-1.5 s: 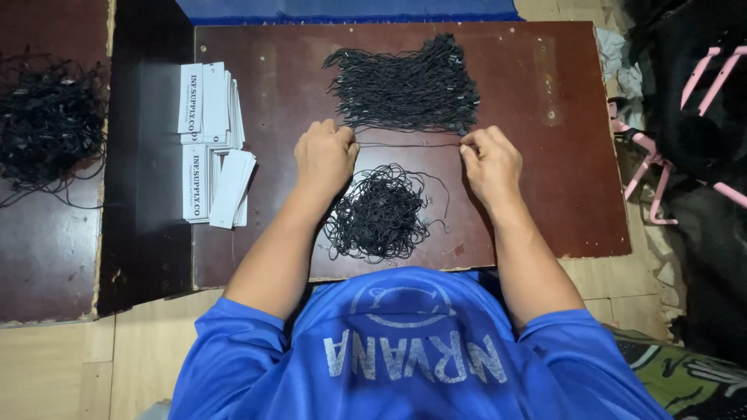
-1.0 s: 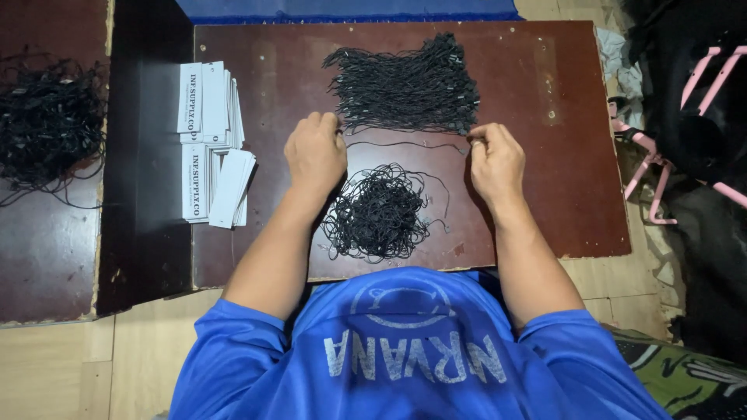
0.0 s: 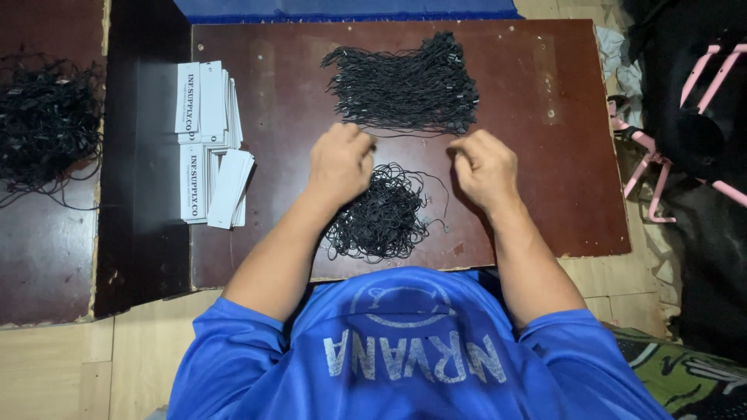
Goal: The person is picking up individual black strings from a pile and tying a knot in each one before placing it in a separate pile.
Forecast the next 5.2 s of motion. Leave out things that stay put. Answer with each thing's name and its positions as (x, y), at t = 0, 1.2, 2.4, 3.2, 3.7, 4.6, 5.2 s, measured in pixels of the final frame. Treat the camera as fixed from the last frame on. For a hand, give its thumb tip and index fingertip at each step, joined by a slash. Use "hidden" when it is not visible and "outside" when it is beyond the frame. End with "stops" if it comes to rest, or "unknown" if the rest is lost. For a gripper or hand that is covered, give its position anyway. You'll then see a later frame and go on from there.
left hand: (366, 152)/(367, 150) (389, 164)/(383, 144) (377, 155)/(379, 148) (378, 163)/(370, 164) (383, 175)/(377, 172) (402, 182)/(399, 180) (404, 184)/(389, 172)
right hand: (459, 152)/(450, 146) (454, 156)/(451, 143) (418, 176)/(415, 170) (414, 189)/(420, 188) (412, 196)/(419, 189) (419, 177)/(412, 175) (425, 174)/(422, 171)

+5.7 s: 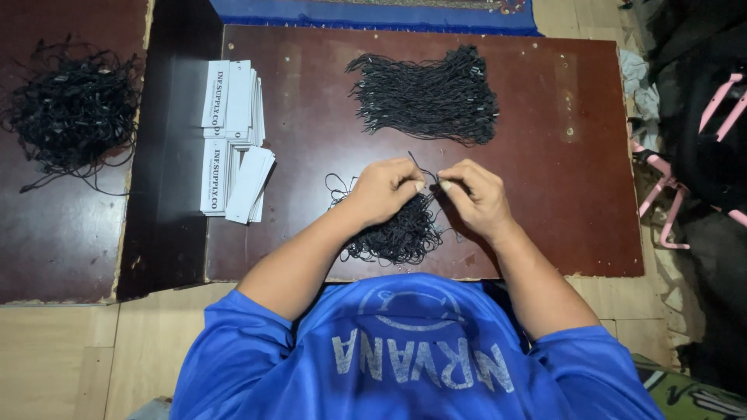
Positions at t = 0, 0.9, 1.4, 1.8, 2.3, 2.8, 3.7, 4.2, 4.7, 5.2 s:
black string: (430, 183) (426, 185) (431, 184) (441, 188) (434, 190) (452, 166) (427, 152) (431, 148) (428, 146) (427, 139)
left hand: (423, 185)/(422, 183) (416, 195)/(414, 196) (433, 201)/(434, 149) (432, 203)/(433, 201) (436, 205)/(443, 199) (421, 190)/(424, 192) (376, 150)/(369, 148) (377, 152)/(374, 156) (373, 150)/(367, 153) (373, 152)/(371, 134)
right hand: (444, 180)/(440, 178) (442, 182)/(440, 180) (434, 186)/(436, 190) (454, 173)/(454, 172) (443, 178)/(445, 180) (495, 148)/(492, 149) (481, 156)/(482, 154) (492, 158)/(483, 155) (489, 161)/(483, 157) (481, 161)/(482, 148)

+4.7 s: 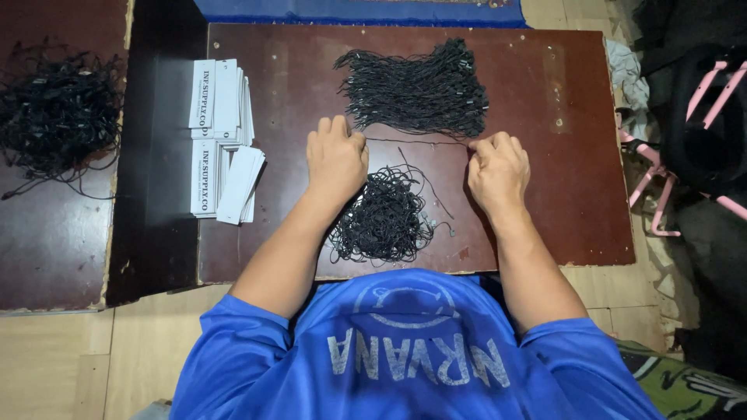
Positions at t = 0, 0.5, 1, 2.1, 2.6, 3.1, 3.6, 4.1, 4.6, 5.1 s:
black string: hidden hidden hidden (416, 176) (416, 178) (433, 173) (427, 154) (427, 148) (417, 145) (412, 142)
left hand: (362, 147)/(357, 150) (363, 149)/(360, 131) (388, 175)/(385, 171) (412, 183)/(413, 172) (406, 178)/(412, 173) (423, 195)/(423, 194) (391, 157)/(393, 160) (383, 155)/(382, 155) (362, 143)/(353, 148) (359, 146)/(350, 146)
right hand: (479, 154)/(474, 151) (471, 154)/(472, 142) (444, 167)/(438, 162) (416, 188)/(416, 181) (422, 179)/(421, 180) (451, 166)/(450, 164) (466, 151)/(464, 149) (477, 145)/(476, 141) (475, 147)/(475, 145) (466, 152)/(467, 148)

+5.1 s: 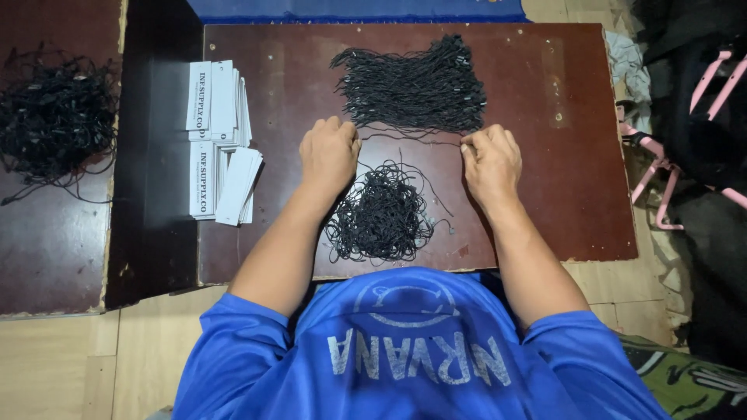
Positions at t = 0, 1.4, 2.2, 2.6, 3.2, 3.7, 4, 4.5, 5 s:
black string: hidden hidden hidden hidden (419, 176) (441, 162) (444, 153) (418, 145) (415, 146)
left hand: (358, 144)/(349, 144) (364, 144)/(365, 143) (390, 149)/(397, 135) (395, 172)/(393, 165) (427, 190)/(427, 152) (417, 187)/(421, 192) (407, 177)/(410, 181) (363, 146)/(358, 145) (348, 142)/(345, 140)
right hand: (465, 148)/(466, 144) (469, 152)/(462, 149) (433, 154)/(426, 137) (414, 192)/(413, 185) (417, 181)/(422, 179) (475, 144)/(470, 144) (496, 136)/(494, 134) (470, 148)/(471, 144) (485, 146)/(474, 141)

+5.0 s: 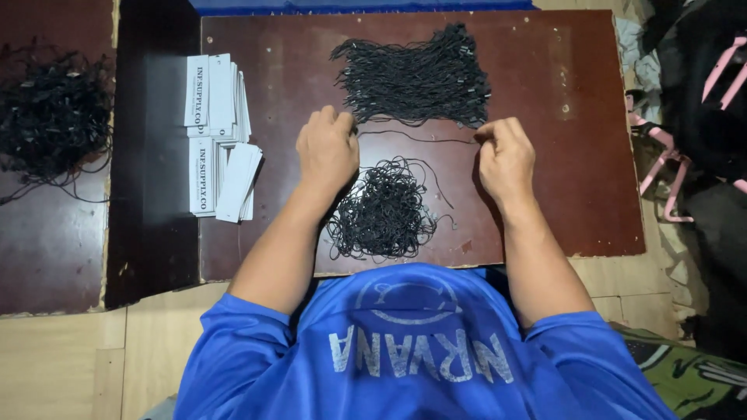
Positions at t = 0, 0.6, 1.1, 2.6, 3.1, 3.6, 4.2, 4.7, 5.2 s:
black string: hidden hidden hidden (416, 188) (418, 186) (439, 161) (419, 142) stops
left hand: (349, 135)/(346, 134) (352, 141)/(352, 144) (352, 138)/(355, 139) (403, 196)/(398, 179) (403, 192)/(400, 178) (418, 180)/(424, 183) (366, 142)/(360, 141) (362, 140)/(351, 140) (356, 137)/(350, 137)
right hand: (489, 138)/(478, 134) (474, 142)/(472, 132) (463, 140)/(467, 125) (415, 201)/(430, 199) (425, 186)/(433, 185) (459, 152)/(464, 157) (471, 144)/(472, 140) (470, 144)/(471, 139) (485, 139)/(476, 136)

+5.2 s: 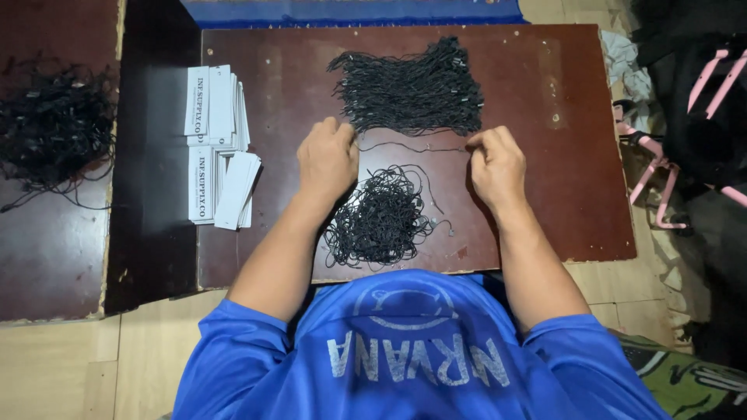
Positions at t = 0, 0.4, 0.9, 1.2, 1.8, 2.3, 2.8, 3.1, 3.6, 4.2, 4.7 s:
left hand: (353, 144)/(347, 145) (357, 148)/(356, 154) (366, 152)/(361, 152) (365, 154)/(362, 155) (410, 188)/(409, 172) (400, 202)/(401, 198) (397, 200)/(407, 203) (385, 201)/(396, 208) (402, 168)/(402, 156) (414, 191)/(424, 184) (412, 193)/(427, 189)
right hand: (478, 147)/(469, 144) (475, 151)/(463, 148) (468, 153)/(462, 145) (466, 151)/(460, 142) (411, 199)/(428, 196) (431, 177)/(426, 172) (453, 161)/(451, 161) (461, 157)/(459, 151) (434, 181)/(434, 181) (442, 166)/(442, 169) (430, 180)/(422, 184)

